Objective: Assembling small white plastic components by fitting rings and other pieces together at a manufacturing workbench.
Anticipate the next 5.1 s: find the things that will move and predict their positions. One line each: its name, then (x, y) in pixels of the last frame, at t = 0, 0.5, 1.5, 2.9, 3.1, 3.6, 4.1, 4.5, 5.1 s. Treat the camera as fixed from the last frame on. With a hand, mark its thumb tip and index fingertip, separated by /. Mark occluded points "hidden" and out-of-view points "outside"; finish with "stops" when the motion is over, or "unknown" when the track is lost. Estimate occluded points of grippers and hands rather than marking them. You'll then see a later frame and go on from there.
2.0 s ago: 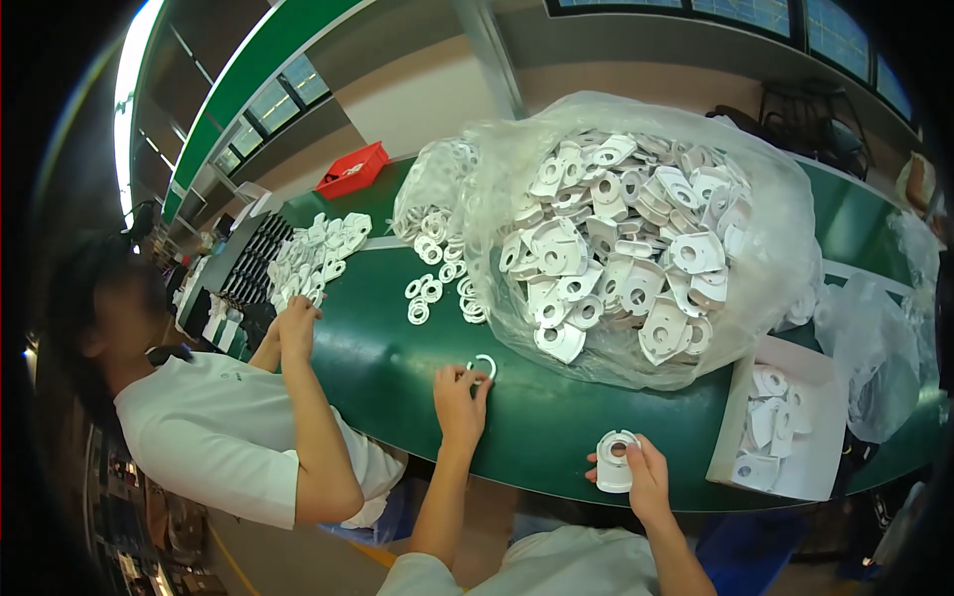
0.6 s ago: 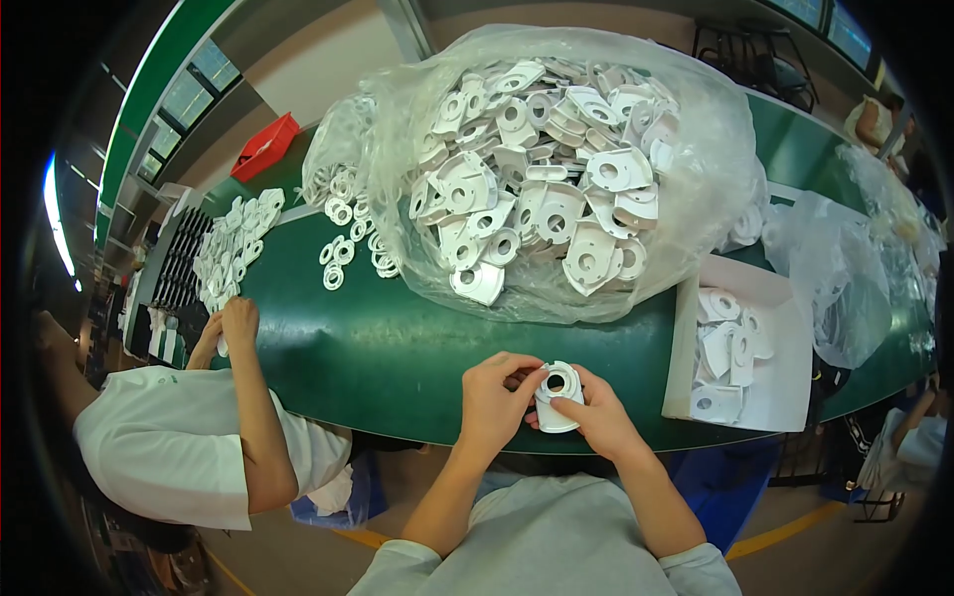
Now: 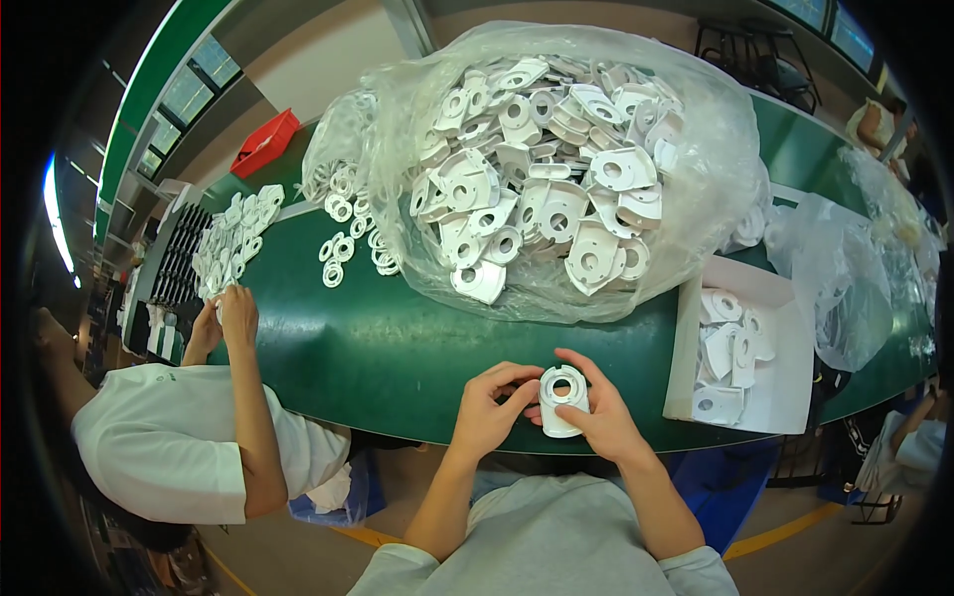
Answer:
white plastic plate with round hole: (563, 402) (568, 410) (556, 415) (663, 455) (755, 338) (768, 344) stops
white plastic plate with round hole: hidden hidden hidden hidden hidden hidden (543, 238) (508, 337) (542, 364)
small translucent plastic bag: (832, 280) (832, 280) (832, 280) (832, 280) (832, 280) (822, 269) (815, 264) (814, 265) (836, 279)
left hand: (533, 385)/(540, 372) (547, 402)/(550, 384) (542, 398)/(548, 380) (551, 337)/(549, 321) (576, 285)/(577, 254) (587, 284)/(584, 243) (536, 262)/(530, 247) (481, 332)/(490, 323) (523, 369)/(523, 352)
right hand: (559, 412)/(557, 353) (558, 414)/(553, 374) (561, 397)/(542, 399) (696, 440)/(676, 427) (773, 357)/(774, 335) (804, 241)/(804, 230) (775, 239)/(779, 221) (795, 245)/(797, 231) (833, 271)/(836, 261)

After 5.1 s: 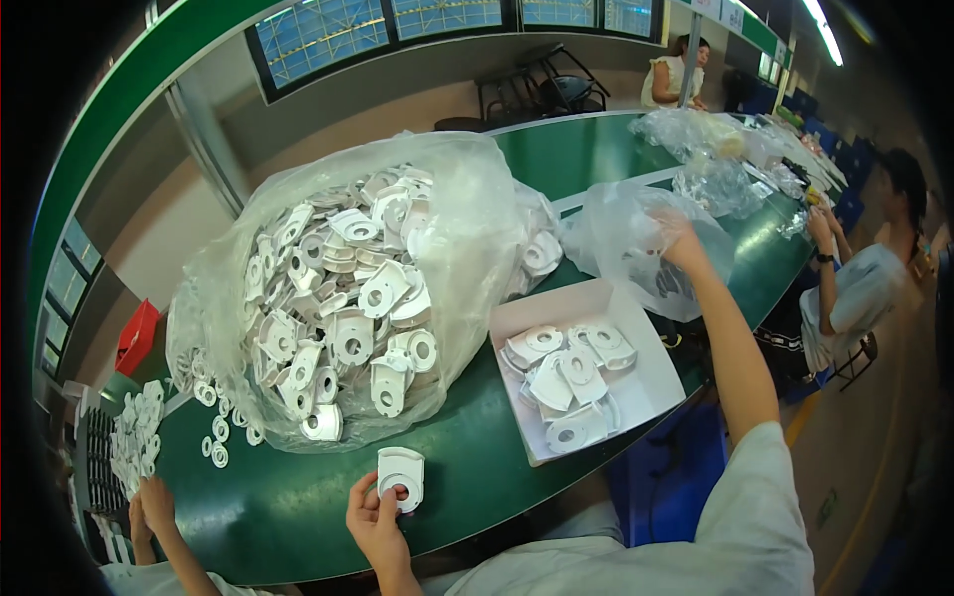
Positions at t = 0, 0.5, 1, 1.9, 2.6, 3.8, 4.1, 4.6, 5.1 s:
white plastic plate with round hole: (400, 478) (458, 486) (450, 505) (442, 505) (428, 494) stops
white round insert ring: hidden (487, 508) (434, 500) (432, 499) (416, 485) stops
white C-shaped clip ring: hidden hidden hidden (269, 453) (364, 487) (413, 482) stops
left hand: (385, 489)/(380, 476) (426, 478)/(439, 464) (442, 512)/(431, 483) (271, 457)/(262, 451) (335, 488)/(335, 480) (393, 491)/(391, 477) stops
right hand: (642, 238)/(640, 228) (496, 493)/(475, 480) (445, 502)/(429, 477) (438, 502)/(426, 502) (422, 480)/(410, 485) (431, 497)/(412, 478) stops

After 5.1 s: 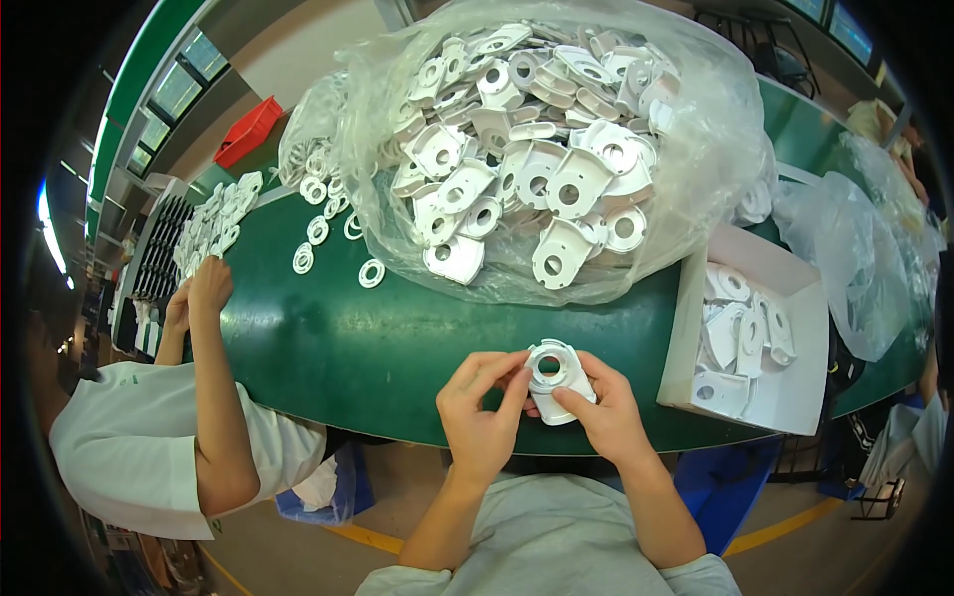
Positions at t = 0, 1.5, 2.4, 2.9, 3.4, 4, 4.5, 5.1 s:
white plastic plate with round hole: (558, 381) (569, 386) (559, 397) (556, 405) (555, 417) (553, 396) (815, 401) (763, 376)
white round insert ring: (550, 365) (565, 375) (553, 388) (552, 396) (551, 405) (545, 384) hidden hidden
white C-shaped clip ring: (547, 364) (563, 370) (551, 380) (546, 391) (550, 396) (544, 379) hidden hidden
white plastic plate with round hole: (453, 259) (453, 259) (453, 259) (453, 259) (453, 259) (453, 259) (453, 259) (427, 261)
left hand: (525, 370)/(524, 350) (542, 382)/(543, 358) (530, 386)/(530, 362) (524, 402)/(530, 380) (533, 397)/(535, 384) (531, 391)/(538, 357) (493, 355)/(490, 341) (433, 279)/(421, 268)
right hand: (556, 392)/(547, 356) (569, 380)/(557, 366) (561, 382)/(546, 374) (549, 399)/(535, 389) (558, 392)/(548, 404) (568, 377)/(548, 375) (803, 415)/(822, 368) (864, 270)/(856, 263)

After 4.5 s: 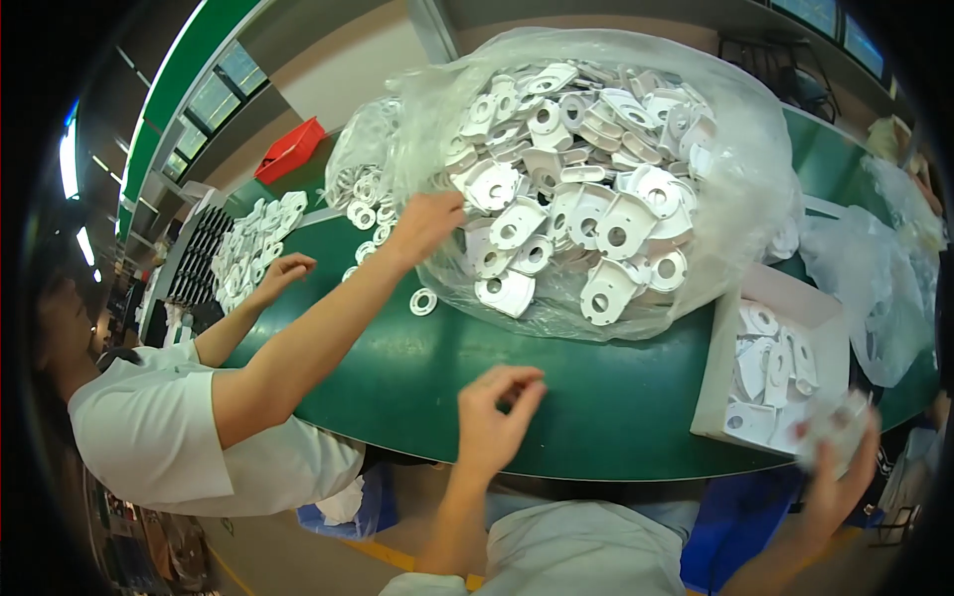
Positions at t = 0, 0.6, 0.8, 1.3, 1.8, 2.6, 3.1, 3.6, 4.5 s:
white plastic plate with round hole: (835, 428) (790, 406) stops
white plastic plate with round hole: (505, 292) (486, 293) (466, 308) (529, 380) (543, 386) (599, 439) (590, 449) (571, 439) (572, 428)
white round insert ring: hidden hidden hidden hidden hidden (710, 418) (609, 435) (583, 425) (572, 412)
white C-shaped clip ring: hidden hidden hidden hidden hidden hidden (390, 257) (390, 257) (540, 383)
small translucent plastic bag: (865, 292) (865, 292) (859, 282) (850, 269) (859, 278) (867, 286) stops
left hand: (542, 384)/(541, 371) (488, 310)/(476, 299) (451, 333)/(449, 323) (495, 395)/(501, 387) (519, 401)/(523, 390) (577, 445)/(574, 431) (553, 456)/(557, 427) (530, 408)/(533, 404) (502, 372)/(510, 363)
right hand: (824, 440)/(842, 396) (883, 300)/(876, 294) (852, 264)/(851, 263) (841, 240)/(842, 243) (861, 258)/(857, 234) (721, 408)/(709, 392) (614, 429)/(612, 402) (590, 420)/(574, 418) (574, 455)/(574, 375)

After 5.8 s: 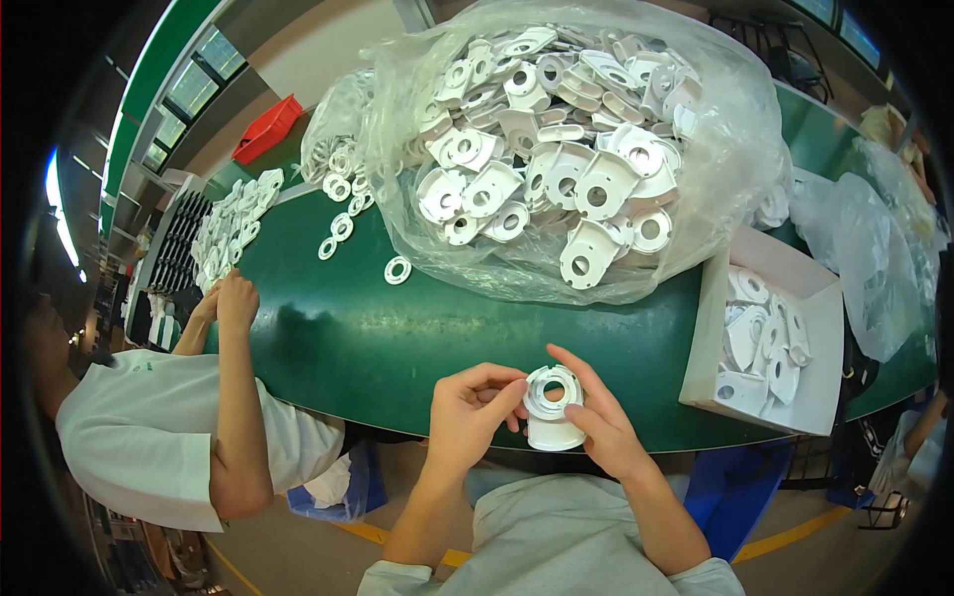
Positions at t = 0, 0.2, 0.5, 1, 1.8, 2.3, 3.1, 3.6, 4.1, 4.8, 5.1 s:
white plastic plate with round hole: (553, 410) (553, 404) (553, 409) (552, 400) (546, 401) (540, 400) (530, 401) (525, 401) (543, 401) (557, 401) (557, 401)
white round insert ring: (553, 392) (552, 386) (552, 391) (551, 381) (545, 382) (541, 382) (531, 383) (525, 383) (542, 384) (554, 383) (553, 384)
white C-shaped clip ring: (550, 395) (546, 389) (640, 513) (750, 441) (697, 424) (745, 490) (810, 571) (747, 430) (662, 563) (555, 391) (554, 384)
left hand: (519, 383)/(522, 378) (513, 380)/(519, 374) (587, 480)/(582, 475) (704, 436)/(712, 422) (666, 453)/(663, 452) (704, 500)/(700, 495) (762, 502)/(773, 498) (710, 424)/(724, 414) (476, 273)/(492, 231) (527, 384)/(533, 366) (533, 378)/(533, 360)
right hand: (564, 410)/(553, 350) (578, 389)/(552, 349) (595, 381)/(550, 350) (578, 383)/(545, 352) (548, 381)/(527, 346) (542, 384)/(525, 344) unknown

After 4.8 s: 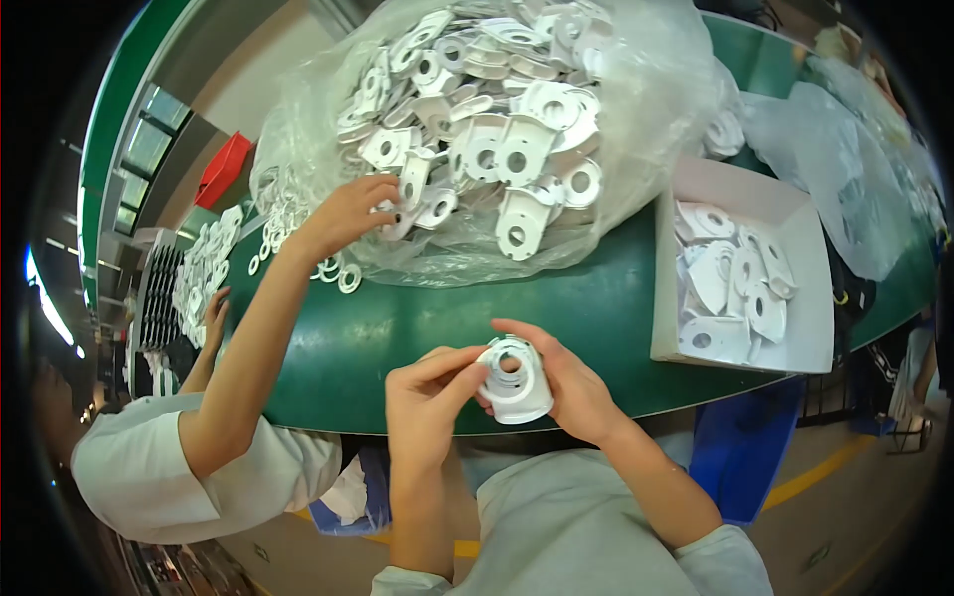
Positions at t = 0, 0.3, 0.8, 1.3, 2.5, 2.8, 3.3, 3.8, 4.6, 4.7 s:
white plastic plate with round hole: (516, 381) (517, 382) (518, 382) (517, 387) (516, 393) (511, 402) (521, 419) (518, 397) (541, 436) (532, 459)
left hand: (480, 370)/(484, 350) (488, 362)/(486, 344) (492, 359)/(489, 353) (477, 366)/(477, 356) (487, 373)/(483, 358) (498, 391)/(500, 367) (504, 380)/(502, 374) (494, 401)/(490, 388) (505, 458)/(499, 447) (506, 453)/(502, 440)
right hand: (548, 336)/(496, 329) (543, 337)/(497, 330) (527, 362)/(504, 329) (515, 395)/(506, 320) (525, 372)/(501, 369) (514, 385)/(497, 390) (519, 379)/(513, 401) (513, 401)/(507, 394) (546, 459)/(526, 449) (545, 459)/(526, 448)

